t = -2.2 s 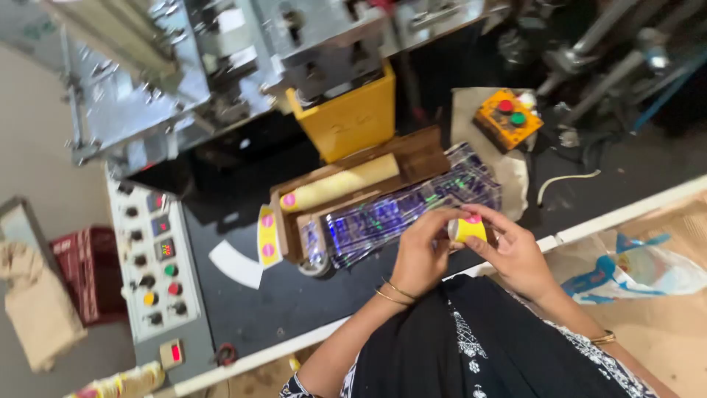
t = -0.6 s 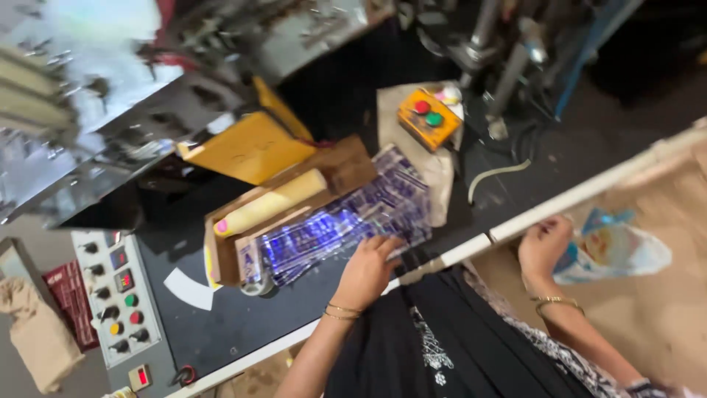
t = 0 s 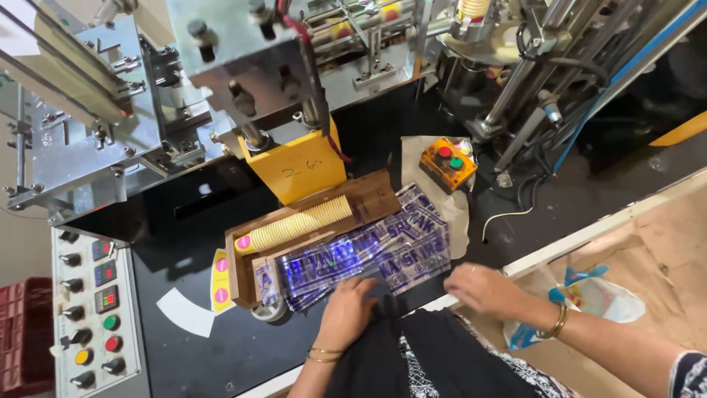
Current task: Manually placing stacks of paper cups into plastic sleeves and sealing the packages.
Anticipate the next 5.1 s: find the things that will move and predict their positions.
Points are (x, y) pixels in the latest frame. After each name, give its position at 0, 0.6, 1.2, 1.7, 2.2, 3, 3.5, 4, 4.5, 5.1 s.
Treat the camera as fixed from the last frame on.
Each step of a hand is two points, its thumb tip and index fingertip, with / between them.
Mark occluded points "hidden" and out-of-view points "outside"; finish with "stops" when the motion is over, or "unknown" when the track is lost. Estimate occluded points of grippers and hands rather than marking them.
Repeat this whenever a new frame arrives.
short stack of yellow paper cups: hidden hidden hidden hidden hidden hidden outside (419, 104) (372, 206) (356, 201)
left hand: (375, 305)/(378, 284) (337, 339)/(329, 318) (328, 322)/(327, 327) unknown
right hand: (455, 289)/(453, 281) (403, 273)/(406, 263) (404, 277)/(404, 266) (402, 276)/(402, 265) (404, 281)/(405, 268) (417, 276)/(413, 269) (478, 272)/(474, 267) (500, 269)/(494, 265) (484, 261)/(478, 258) (370, 203)/(373, 196)

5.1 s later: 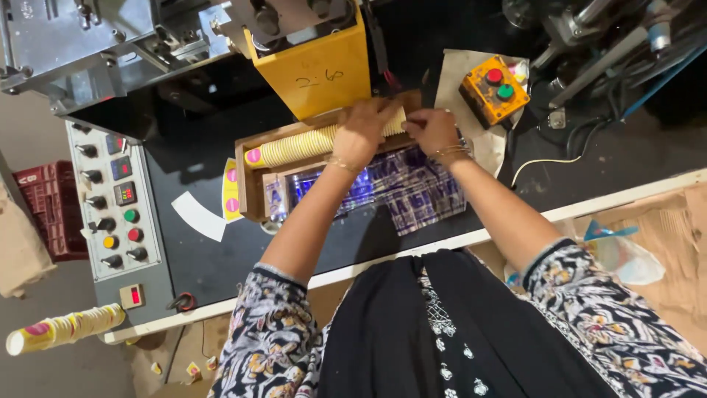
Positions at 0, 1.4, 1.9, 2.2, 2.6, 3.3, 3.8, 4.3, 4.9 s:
short stack of yellow paper cups: (390, 119) (385, 200) (329, 179) (329, 180) (358, 176) (382, 193) (388, 215) (364, 247) (364, 247)
clear plastic sleeve with purple print: hidden hidden hidden hidden (430, 208) (429, 192) (462, 184) (412, 203) (401, 195)
left hand: (383, 131)/(396, 101) (391, 219)/(383, 174) (339, 197)/(330, 164) (352, 209)/(345, 175) (364, 191)/(372, 167) (379, 207)/(390, 184) (398, 215)/(392, 177) (421, 214)/(409, 156) (360, 187)/(358, 182)
right hand: (406, 123)/(411, 115) (394, 215)/(389, 181) (424, 226)/(418, 211) (423, 231)/(417, 213) (428, 227)/(429, 201) (448, 200)/(447, 194) (497, 178)/(493, 171) (429, 189)/(450, 185) (449, 172)/(446, 170)

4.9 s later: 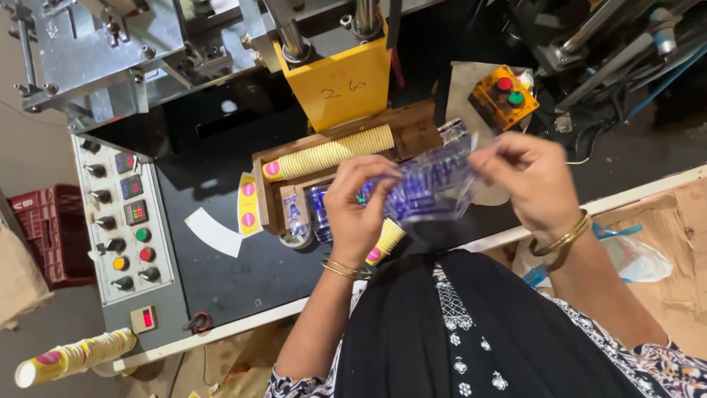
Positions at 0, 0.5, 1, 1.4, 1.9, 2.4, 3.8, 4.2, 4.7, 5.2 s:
clear plastic sleeve with purple print: (433, 186) (423, 186) (477, 173) (555, 137) (510, 187) (481, 175) (407, 174) (403, 182) (411, 186) (408, 197)
left hand: (394, 178)/(393, 173) (424, 197)/(415, 161) (417, 161)/(414, 152) (403, 211)/(399, 195) (503, 206)/(503, 178) (446, 194)/(444, 179) (288, 174)/(297, 179) (293, 185)/(297, 186) (282, 193)/(290, 193) (291, 205)/(290, 199)
right hand: (478, 163)/(475, 162) (471, 169)/(457, 169) (557, 138)/(552, 150) (654, 112)/(653, 119) (557, 133)/(542, 138) (545, 147)/(548, 150) (575, 142)/(564, 145) (562, 131)/(558, 136) (553, 124)/(548, 130) (527, 144)/(522, 146)

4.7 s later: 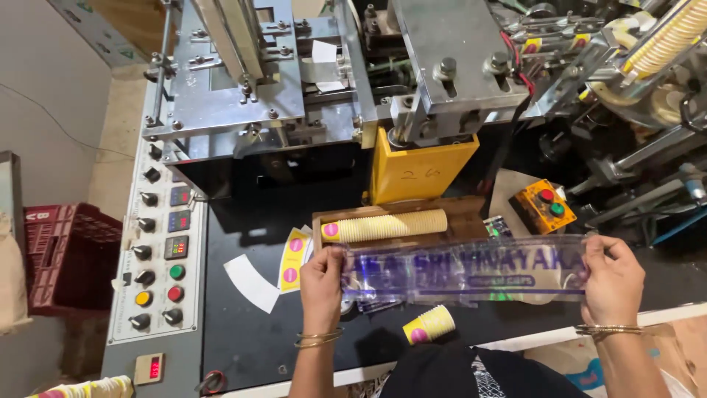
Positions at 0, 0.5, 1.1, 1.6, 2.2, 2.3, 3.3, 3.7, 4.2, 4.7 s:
clear plastic sleeve with purple print: (464, 269) (458, 279) (428, 270) (452, 287) (435, 273) (435, 273) (541, 297) (566, 302) (546, 282) (521, 277)
left hand: (341, 253)/(348, 254) (349, 266)/(348, 260) (328, 249)/(325, 246) (359, 270)/(361, 263) (329, 268)/(327, 267) (325, 268)/(318, 271) (521, 291)/(522, 281) (558, 290)/(561, 282) (515, 250)/(508, 248) (397, 258)/(398, 238)
right hand: (592, 238)/(587, 242) (567, 251)/(560, 252) (566, 264)/(549, 284) (573, 267)/(556, 279) (565, 268)/(550, 276) (551, 277)/(541, 274) (538, 306)/(544, 292) (570, 294)/(573, 285) (582, 309)/(574, 300) (536, 238)/(527, 235)

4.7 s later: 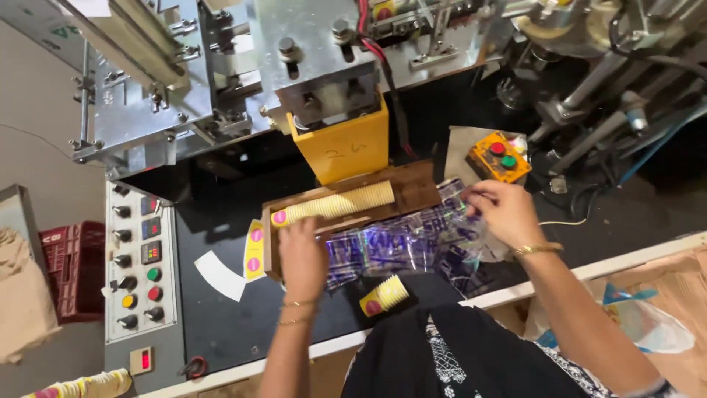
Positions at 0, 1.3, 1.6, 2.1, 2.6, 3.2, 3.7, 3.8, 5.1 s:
long stack of yellow paper cups: (333, 205) (353, 304) (395, 291) (419, 295) (436, 293) (437, 303) (475, 326) (454, 351) (435, 296)
clear plastic sleeve with purple print: (458, 238) (473, 291) (469, 239) (460, 216) (421, 165) (440, 170) (483, 315) (461, 360) (442, 289)
left hand: (328, 237)/(324, 219) (329, 219)/(330, 191) (388, 198)/(390, 165) (431, 205)/(430, 177) (428, 219)/(426, 197) (409, 237)/(405, 242) outside outside (415, 288)/(412, 282)
right hand: (468, 196)/(461, 195) (486, 256)/(477, 266) (470, 189)/(479, 184) (445, 167)/(452, 165) (466, 200)/(474, 200) (472, 238)/(478, 241) outside outside/(519, 391) (482, 266)/(486, 259)

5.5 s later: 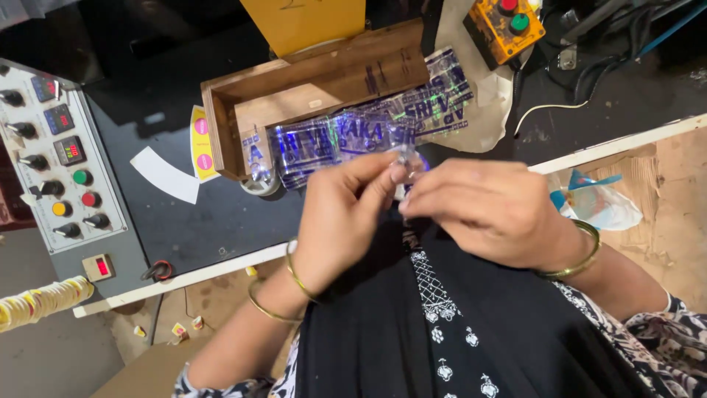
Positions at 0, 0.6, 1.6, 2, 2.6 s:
long stack of yellow paper cups: (404, 171) (394, 171) (397, 185) (389, 183) (392, 175)
clear plastic sleeve with purple print: (407, 169) (401, 174) (400, 188) (392, 184) (393, 183)
left hand: (404, 175)/(413, 171) (408, 182)/(410, 166) (383, 199)/(390, 196) (383, 181)/(384, 178) (350, 164)/(347, 152)
right hand: (431, 208)/(417, 209) (409, 183)/(412, 154) (408, 190)/(412, 172) (408, 199)/(416, 181) (440, 199)/(451, 205)

